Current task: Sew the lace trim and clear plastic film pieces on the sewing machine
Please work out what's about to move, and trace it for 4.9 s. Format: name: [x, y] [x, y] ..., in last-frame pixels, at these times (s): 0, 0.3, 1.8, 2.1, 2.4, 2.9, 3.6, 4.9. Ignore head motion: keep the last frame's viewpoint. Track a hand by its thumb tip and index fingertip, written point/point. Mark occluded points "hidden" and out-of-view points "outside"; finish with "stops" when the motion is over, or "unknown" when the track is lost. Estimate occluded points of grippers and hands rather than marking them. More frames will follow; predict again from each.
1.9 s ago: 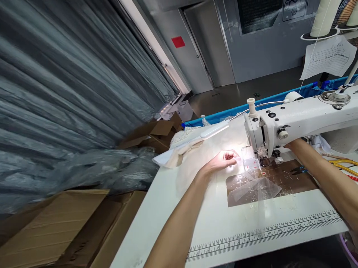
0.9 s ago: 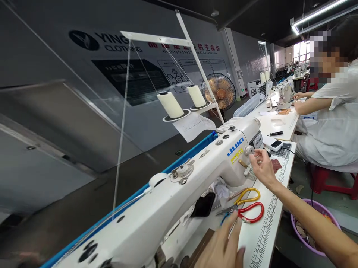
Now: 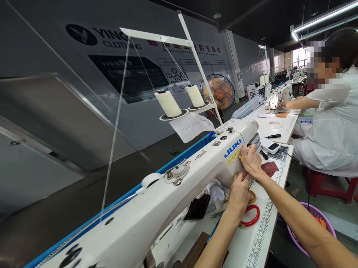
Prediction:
left hand: [242, 185]/[252, 175] [242, 187]/[253, 176] outside outside outside outside outside outside

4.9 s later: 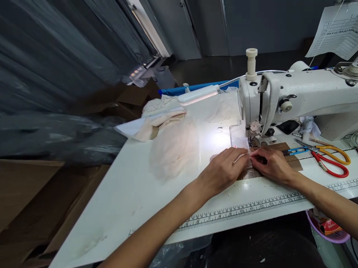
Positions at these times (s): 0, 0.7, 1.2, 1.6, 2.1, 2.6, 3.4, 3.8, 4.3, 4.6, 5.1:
right hand: [252, 159]/[249, 158] [251, 156]/[244, 152] [253, 153]/[247, 148] [256, 157]/[245, 151] [255, 155]/[245, 150] [255, 155]/[246, 149] [255, 156]/[245, 152] [256, 157]/[244, 155] [259, 153]/[249, 147] [263, 151]/[254, 152] [259, 156]/[249, 154]

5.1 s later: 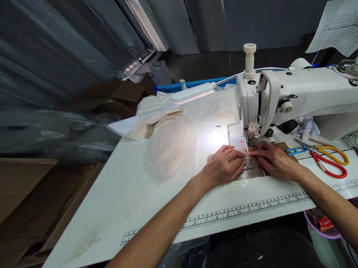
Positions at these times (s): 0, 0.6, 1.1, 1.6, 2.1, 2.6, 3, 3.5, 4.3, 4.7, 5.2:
left hand: [245, 160]/[245, 162] [244, 160]/[244, 162] [245, 159]/[244, 162] [245, 160]/[245, 162] [245, 162]/[246, 163] [244, 161]/[245, 163] [245, 156]/[248, 154] [243, 157]/[247, 153] [243, 163]/[245, 155] [244, 162]/[245, 159] [243, 162]/[245, 161]
right hand: [258, 157]/[248, 154] [253, 158]/[244, 152] [255, 157]/[244, 152] [255, 158]/[243, 152] [255, 163]/[244, 161] [256, 164]/[245, 162] [255, 164]/[248, 163] [256, 164]/[247, 160] [255, 154]/[245, 153] stops

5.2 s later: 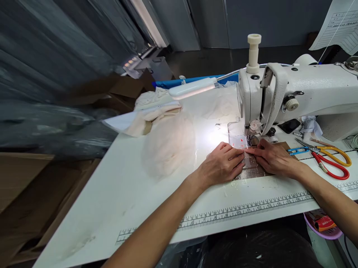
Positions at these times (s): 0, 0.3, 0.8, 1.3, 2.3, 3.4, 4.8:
sheer mesh fabric piece: [247, 159] [247, 161] [248, 160] [248, 157] [243, 156] [246, 149] [248, 150]
left hand: [244, 162]/[246, 160] [244, 161]/[244, 161] [245, 161]/[244, 160] [247, 159]/[245, 160] [241, 153]/[243, 149] [246, 151]/[246, 145] [245, 149]/[247, 143]
right hand: [255, 156]/[244, 150] [257, 162]/[245, 160] [257, 160]/[246, 157] [258, 153]/[249, 150] [255, 161]/[247, 160] [258, 158]/[248, 154] [255, 158]/[246, 155]

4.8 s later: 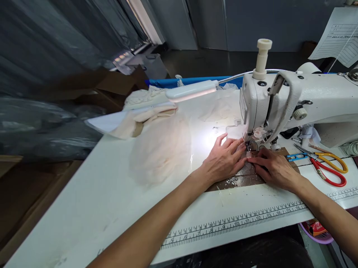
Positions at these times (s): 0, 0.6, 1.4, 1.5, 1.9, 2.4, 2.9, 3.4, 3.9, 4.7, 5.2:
sheer mesh fabric piece: [248, 156] [250, 165] [248, 163] [248, 163] [247, 160] [246, 157] [245, 150] [241, 145] [238, 136] [239, 134] [232, 118]
left hand: [245, 155]/[247, 149] [247, 170]/[245, 170] [245, 174]/[245, 170] [245, 174]/[245, 170] [243, 171]/[246, 165] [246, 168]/[247, 159] [246, 164]/[246, 154] [247, 162]/[245, 151] [246, 158]/[245, 145] [248, 158]/[244, 145] [240, 124]/[243, 121]
right hand: [255, 164]/[246, 161] [256, 163]/[247, 160] [255, 164]/[247, 159] [255, 164]/[246, 159] [253, 161]/[245, 155] [254, 162]/[248, 154] [255, 159]/[248, 154] [261, 148]/[261, 155] [264, 149]/[262, 150] [262, 153]/[257, 152] [261, 157]/[254, 153]

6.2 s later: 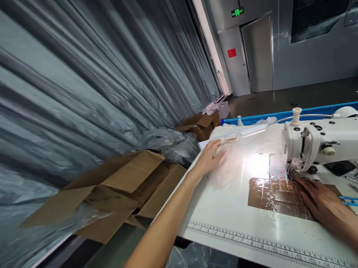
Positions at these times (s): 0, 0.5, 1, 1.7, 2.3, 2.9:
sheer mesh fabric piece: hidden [222, 169] [271, 192] [285, 198] [271, 187] [285, 196]
left hand: [224, 151]/[223, 142] [220, 163]/[219, 167] [286, 220]/[284, 218] [289, 208]/[289, 212] [256, 177]/[253, 175] [286, 194]/[288, 191]
right hand: [301, 189]/[293, 177] [300, 189]/[293, 178] [301, 188]/[292, 177] [299, 188]/[288, 183] [294, 192]/[287, 185] [297, 196]/[285, 190]

